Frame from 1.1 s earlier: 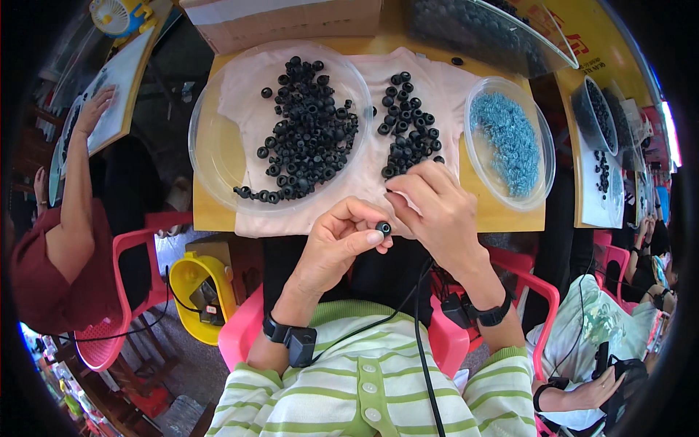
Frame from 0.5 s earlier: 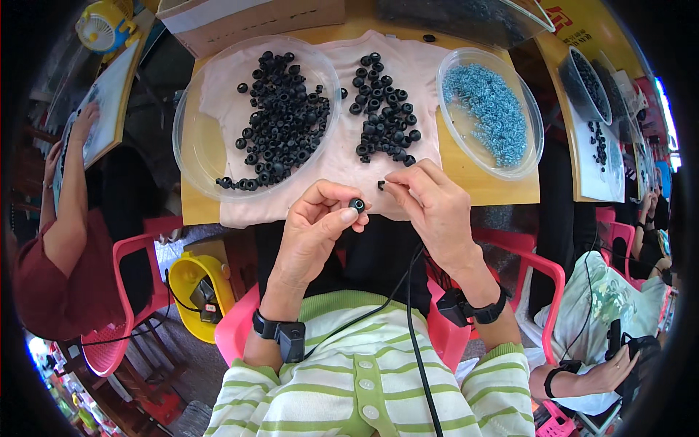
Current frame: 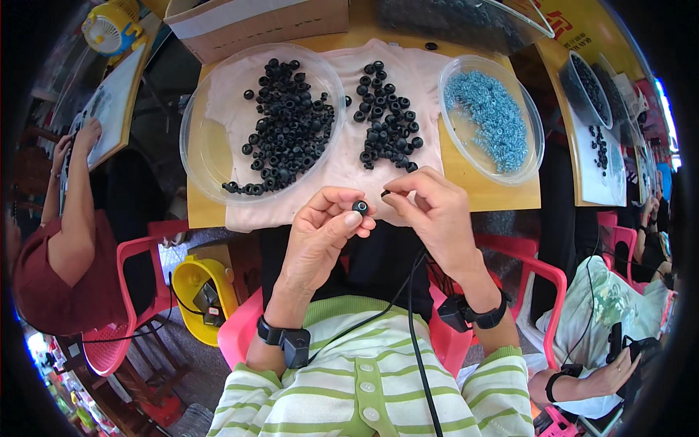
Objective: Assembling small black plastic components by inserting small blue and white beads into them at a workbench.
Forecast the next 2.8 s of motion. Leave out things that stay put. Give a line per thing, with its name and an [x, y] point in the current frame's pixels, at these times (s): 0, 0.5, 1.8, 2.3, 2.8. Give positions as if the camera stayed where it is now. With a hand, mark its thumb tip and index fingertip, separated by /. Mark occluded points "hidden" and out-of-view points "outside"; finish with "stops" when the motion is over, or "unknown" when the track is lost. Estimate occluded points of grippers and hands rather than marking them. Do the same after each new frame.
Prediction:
round black plastic socket: [359, 208] [378, 210] hidden hidden hidden
left hand: [351, 213]/[355, 197] [370, 219]/[372, 203] [369, 151]/[369, 131] [368, 147]/[368, 127] [382, 201]/[388, 186]
right hand: [394, 200]/[395, 189] [394, 210]/[392, 197] outside [475, 147]/[477, 143] [470, 147]/[473, 138]

